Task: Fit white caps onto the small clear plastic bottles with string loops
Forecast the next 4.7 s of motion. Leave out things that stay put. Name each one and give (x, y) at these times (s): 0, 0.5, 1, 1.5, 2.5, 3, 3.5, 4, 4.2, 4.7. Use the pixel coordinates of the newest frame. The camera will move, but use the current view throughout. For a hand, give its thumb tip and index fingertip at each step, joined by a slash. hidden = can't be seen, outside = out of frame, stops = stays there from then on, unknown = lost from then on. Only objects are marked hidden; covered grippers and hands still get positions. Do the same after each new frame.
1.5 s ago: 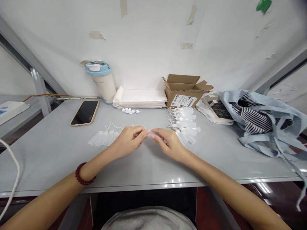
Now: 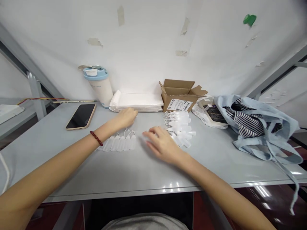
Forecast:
small clear plastic bottle with string: (133, 143) (132, 143) (143, 139) (148, 136) (150, 133) stops
small white cap: hidden (127, 114) (132, 117) (137, 125) (143, 128) (143, 129) (142, 130) stops
left hand: (134, 118)/(136, 118) (129, 115)/(131, 113) (133, 119)/(134, 117) (139, 129)/(138, 125) (145, 129)/(143, 127) (145, 126)/(144, 130) (144, 132)/(145, 130) (146, 131)/(144, 134) (146, 133)/(146, 132) (147, 131)/(143, 140)
right hand: (148, 141)/(144, 134) (137, 149)/(131, 145) (143, 142)/(144, 143) (148, 139)/(153, 142) (150, 137)/(151, 136) (150, 137)/(150, 135) (150, 136)/(150, 135) (152, 135)/(151, 135) (153, 132)/(151, 138) (153, 133)/(153, 140)

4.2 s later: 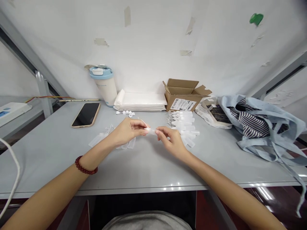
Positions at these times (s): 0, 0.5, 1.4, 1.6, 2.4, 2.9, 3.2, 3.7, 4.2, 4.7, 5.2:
small clear plastic bottle with string: (153, 132) (153, 132) (152, 132) (153, 132) (159, 136) (160, 127) (181, 114) hidden hidden hidden hidden
small clear plastic bottle with string: (131, 144) (131, 144) (131, 144) (131, 144) (131, 144) (131, 144) (131, 144) (131, 144) (131, 144) (132, 141) (148, 132)
small white cap: (148, 130) (148, 130) (148, 129) (148, 129) (153, 134) (155, 125) (175, 112) hidden hidden hidden hidden
small white cap: hidden hidden hidden hidden hidden hidden hidden hidden hidden (131, 119) (139, 124)
left hand: (150, 132)/(150, 130) (152, 130)/(147, 138) (151, 127)/(145, 135) (152, 128)/(144, 137) (154, 133)/(151, 141) (147, 125)/(148, 126) (128, 118)/(133, 117) (126, 122)/(135, 117) (128, 120)/(135, 120) (132, 120)/(133, 118) (142, 127)/(141, 124)
right hand: (157, 131)/(155, 137) (157, 131)/(157, 139) (153, 136)/(151, 131) (154, 136)/(151, 132) (158, 130)/(158, 141) (162, 123)/(162, 133) (177, 114)/(176, 112) (164, 127)/(161, 123) (140, 146)/(139, 143) (132, 140)/(140, 147) (148, 135)/(154, 141)

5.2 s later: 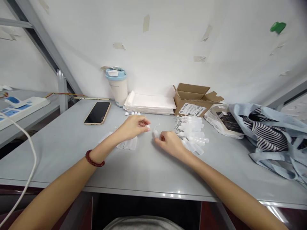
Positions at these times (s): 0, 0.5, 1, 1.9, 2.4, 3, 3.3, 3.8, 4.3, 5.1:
small clear plastic bottle with string: (156, 134) (159, 132) (159, 131) (160, 128) (161, 129) (161, 128) (162, 128) (163, 128) stops
small white cap: (148, 126) (154, 126) (152, 125) (151, 128) (153, 126) (153, 125) (153, 127) (155, 126) (156, 127) (156, 128)
left hand: (151, 129)/(149, 125) (156, 128)/(153, 128) (156, 125)/(151, 127) (155, 125)/(151, 130) (157, 127)/(155, 127) (158, 125)/(153, 131) (157, 123)/(153, 130) (157, 123)/(154, 130) (158, 128)/(155, 132) (158, 126)/(151, 137)
right hand: (156, 138)/(161, 144) (156, 133)/(161, 133) (155, 133)/(160, 133) (161, 130)/(158, 129) (160, 131)/(160, 128) (162, 130)/(161, 130) (163, 130)/(161, 134) (160, 131)/(158, 125) (161, 127)/(163, 136) (159, 130)/(157, 131)

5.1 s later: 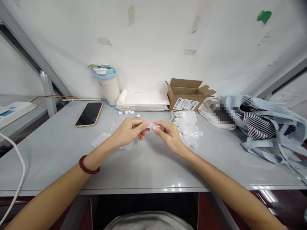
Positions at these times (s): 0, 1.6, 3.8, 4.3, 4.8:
right hand: (153, 127)/(151, 129) (191, 107)/(189, 110) (167, 123)/(168, 126) (159, 131)/(158, 134) (154, 136)/(153, 139)

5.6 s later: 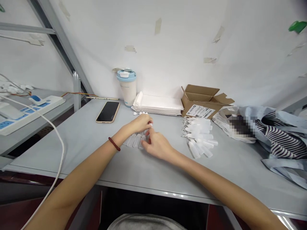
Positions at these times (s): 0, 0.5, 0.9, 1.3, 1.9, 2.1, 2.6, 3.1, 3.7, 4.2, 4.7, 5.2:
small clear plastic bottle with string: (143, 142) (149, 137) (170, 131) (170, 127) (172, 127) (172, 127) (173, 129) (172, 129) (171, 129) (175, 131) stops
small white cap: (151, 125) (151, 114) (155, 120) (164, 124) (166, 124) (167, 126) (168, 126) (166, 127) (166, 127) (169, 128) stops
left hand: (151, 125)/(150, 128) (154, 116)/(151, 114) (159, 122)/(155, 122) (167, 125)/(166, 124) (167, 126)/(166, 129) (167, 127)/(163, 133) (168, 128)/(168, 128) (168, 124)/(165, 131) (168, 127)/(166, 131) (173, 129)/(169, 131) stops
right hand: (143, 141)/(146, 137) (147, 140)/(153, 145) (168, 134)/(173, 138) (168, 131)/(170, 129) (174, 128)/(169, 124) (176, 128)/(169, 125) (173, 125)/(176, 136) (173, 126)/(171, 134) (171, 130)/(167, 127) (169, 133)/(166, 129) (171, 134)/(170, 131) (170, 133)/(169, 131)

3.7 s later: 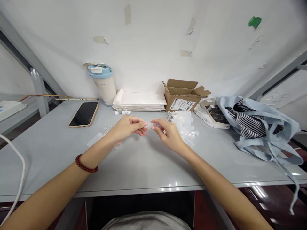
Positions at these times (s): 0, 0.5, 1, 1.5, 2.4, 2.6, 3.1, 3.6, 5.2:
small clear plastic bottle with string: (152, 126) (156, 128) (157, 128) (157, 127) (153, 127) (156, 127) (157, 126) (159, 134) (167, 135)
small white cap: (146, 125) (149, 125) (151, 127) (151, 126) (148, 125) (152, 126) (152, 126) (153, 134) hidden
left hand: (149, 124)/(148, 128) (153, 125)/(151, 128) (156, 125)/(153, 128) (154, 125)/(153, 127) (153, 123)/(150, 127) (153, 125)/(151, 127) (153, 123)/(151, 133) (156, 134)/(147, 146) (119, 112)/(121, 113)
right hand: (153, 126)/(150, 123) (151, 130)/(149, 126) (154, 130)/(153, 127) (153, 130)/(152, 128) (153, 124)/(152, 124) (155, 121)/(157, 125) (156, 122)/(158, 125) (154, 125)/(157, 133) (165, 136)/(169, 138)

